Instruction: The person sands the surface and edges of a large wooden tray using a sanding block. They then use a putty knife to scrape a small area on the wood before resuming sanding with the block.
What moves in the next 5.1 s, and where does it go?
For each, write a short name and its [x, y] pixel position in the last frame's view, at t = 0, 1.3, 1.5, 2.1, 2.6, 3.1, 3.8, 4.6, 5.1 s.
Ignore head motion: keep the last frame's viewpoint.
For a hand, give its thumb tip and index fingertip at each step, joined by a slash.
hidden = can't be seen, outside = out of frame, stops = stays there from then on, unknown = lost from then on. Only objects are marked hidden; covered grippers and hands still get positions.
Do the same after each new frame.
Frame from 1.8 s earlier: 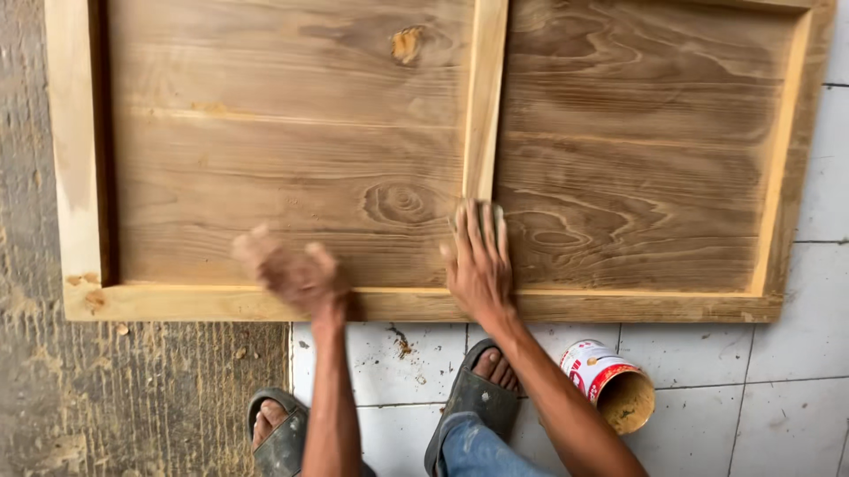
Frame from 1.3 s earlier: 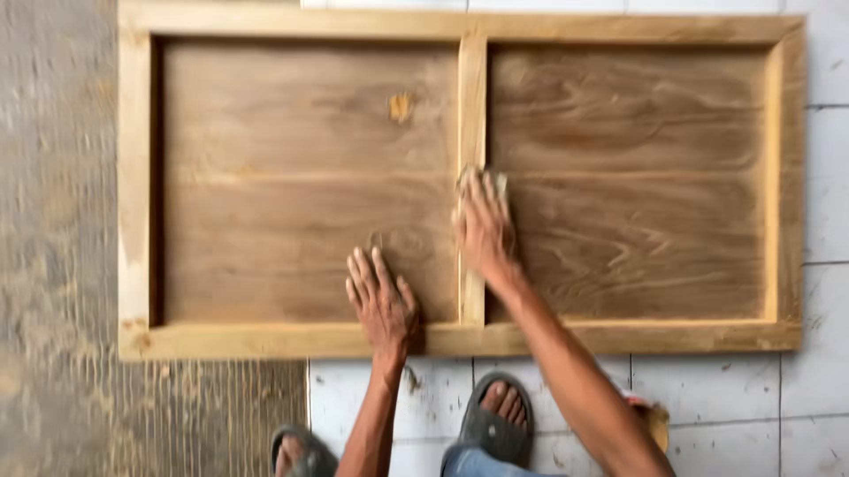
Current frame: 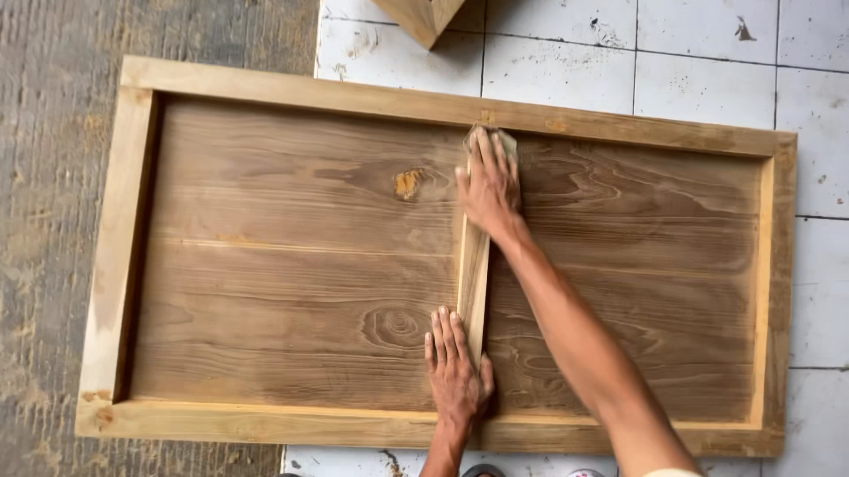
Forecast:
small grey sanding block: [492, 146] [495, 169] [485, 140] [491, 145] [491, 164] [498, 163] [485, 175] [486, 177] [483, 141]
right hand: [460, 167]/[473, 133] [472, 178]/[472, 149] [467, 159]/[473, 126] [469, 165]/[473, 128] [470, 178]/[473, 144] [472, 173]/[479, 142] [465, 200]/[468, 163] [457, 190]/[468, 151] [452, 160]/[465, 123]

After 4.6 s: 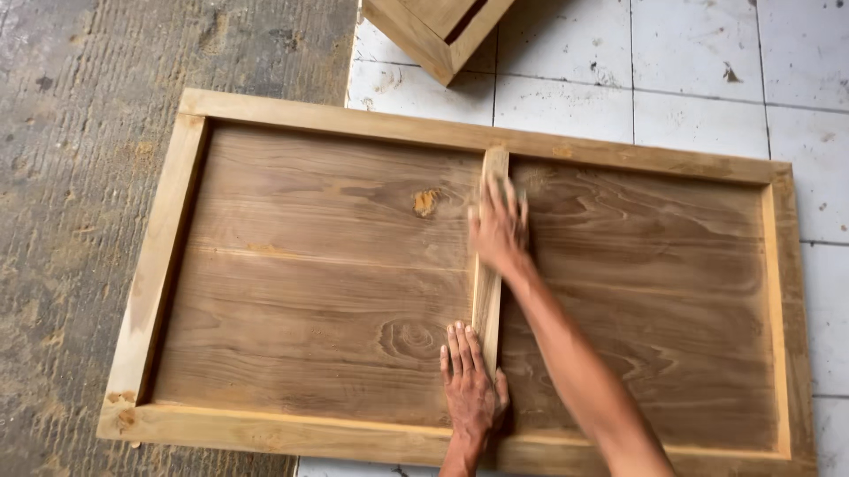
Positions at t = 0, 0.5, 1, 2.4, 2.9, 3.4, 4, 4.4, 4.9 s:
small grey sanding block: [499, 196] [496, 165] [502, 200] [500, 337] [487, 393] [486, 416] [495, 324] [506, 265] [508, 194]
left hand: [500, 374]/[468, 329] [500, 372]/[469, 328] [499, 375]/[470, 329] [430, 386]/[447, 349] [437, 399]/[445, 362] [435, 393]/[444, 364] [439, 397]/[446, 363] [506, 398]/[469, 356] [501, 373]/[469, 335]
right hand: [472, 208]/[483, 172] [467, 182]/[479, 149] [471, 216]/[487, 180] [466, 358]/[480, 316] [462, 420]/[465, 376] [453, 451]/[461, 401] [469, 335]/[478, 298] [483, 282]/[493, 248] [500, 207]/[490, 182]

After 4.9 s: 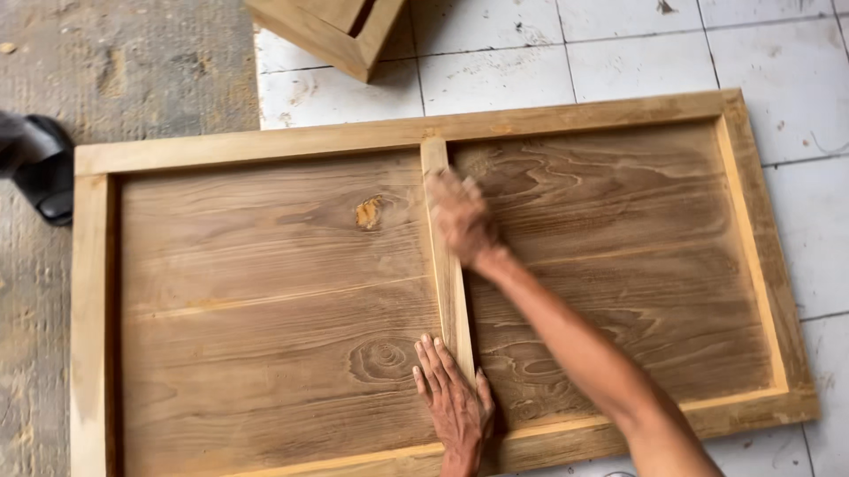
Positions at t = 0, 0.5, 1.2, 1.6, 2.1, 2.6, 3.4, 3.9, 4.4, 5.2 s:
small grey sanding block: [448, 186] [504, 132] [479, 138] [500, 140] [516, 131] [508, 130] [516, 133] [544, 125] [485, 138] [532, 132]
right hand: [442, 201]/[426, 176] [484, 146]/[475, 128] [470, 159]/[457, 130] [497, 123]/[479, 155] [499, 142]/[494, 153] [496, 151]/[488, 134] [498, 158]/[497, 126] [527, 149]/[522, 119] [472, 158]/[461, 127] [528, 154]/[506, 123]

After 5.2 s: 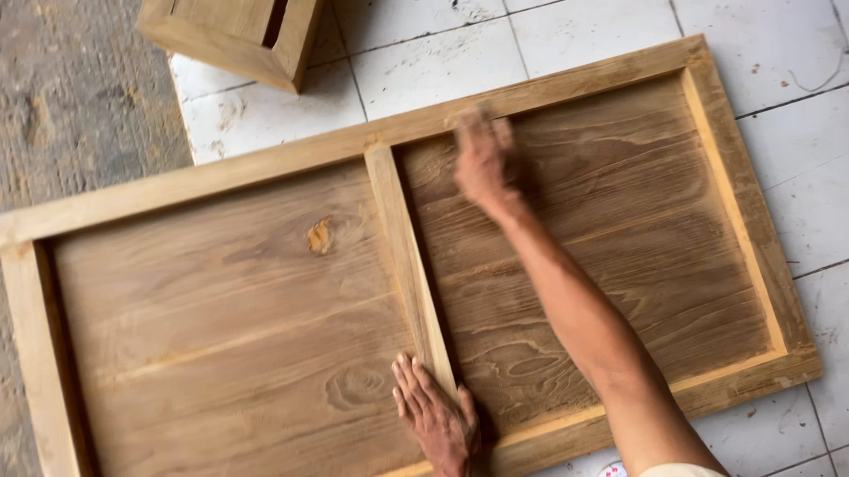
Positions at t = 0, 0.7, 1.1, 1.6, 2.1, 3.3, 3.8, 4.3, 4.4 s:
small grey sanding block: [478, 122] [452, 135] [470, 123] [469, 123] [467, 119] [454, 138] [476, 123] [451, 134] [497, 115]
right hand: [478, 146]/[448, 117] [449, 157]/[435, 129] [471, 157]/[455, 111] [462, 152]/[453, 111] [463, 146]/[456, 108] [434, 170]/[442, 125] [455, 147]/[465, 105] [438, 168]/[427, 126] [472, 148]/[472, 108]

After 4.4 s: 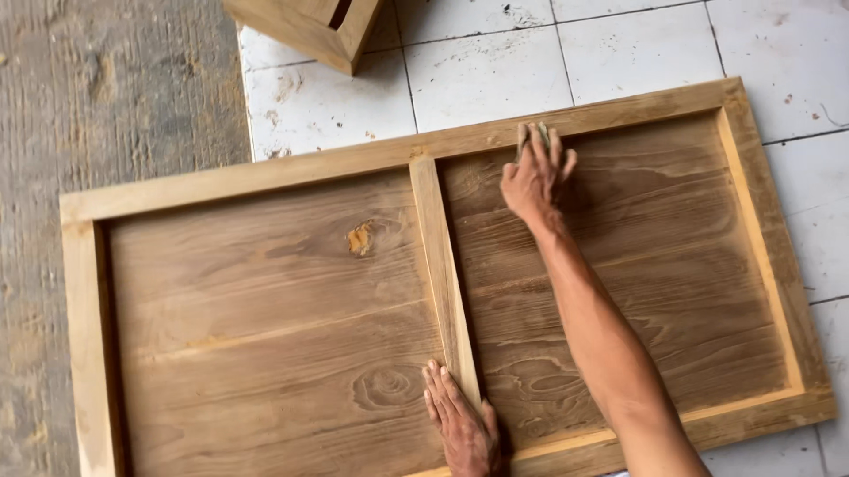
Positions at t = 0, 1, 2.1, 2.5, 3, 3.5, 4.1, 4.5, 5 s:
small grey sanding block: [535, 139] [442, 162] [460, 152] [455, 154] [405, 172] [427, 164] [409, 170] [423, 161] [415, 160]
right hand: [507, 168]/[511, 131] [435, 192]/[432, 155] [440, 173]/[440, 139] [437, 172]/[444, 141] [379, 202]/[388, 161] [405, 186]/[404, 152] [374, 202]/[383, 198] [404, 186]/[397, 161] [416, 166]/[391, 179]

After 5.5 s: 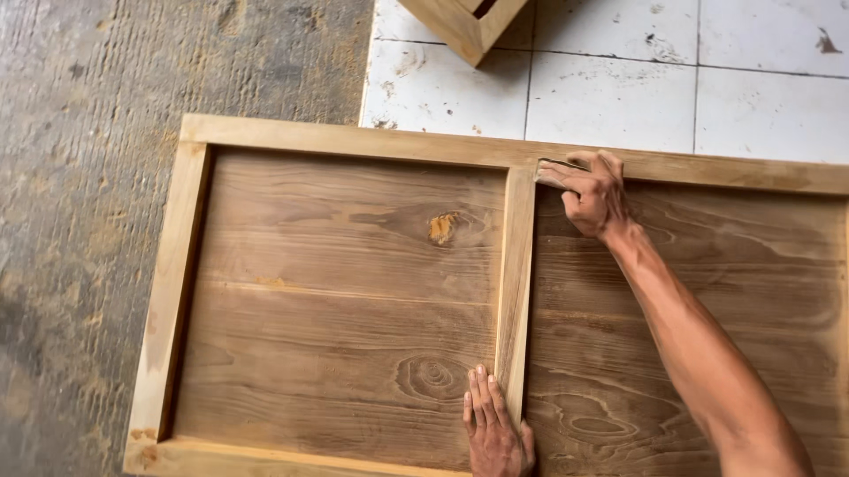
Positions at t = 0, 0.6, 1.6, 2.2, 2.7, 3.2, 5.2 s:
small grey sanding block: [561, 171] [515, 170] [440, 160] [486, 151] [538, 165] [602, 245] [224, 303]
left hand: [525, 421]/[490, 378] [528, 420]/[492, 377] [523, 414]/[491, 376] [525, 422]/[491, 376] [526, 421]/[491, 375] [515, 405]/[474, 363] [206, 320]/[233, 297]
right hand: [569, 189]/[543, 170] [507, 187]/[498, 162] [414, 178]/[430, 141] [479, 169]/[485, 127] [531, 183]/[544, 139] [602, 263]/[594, 234] unknown

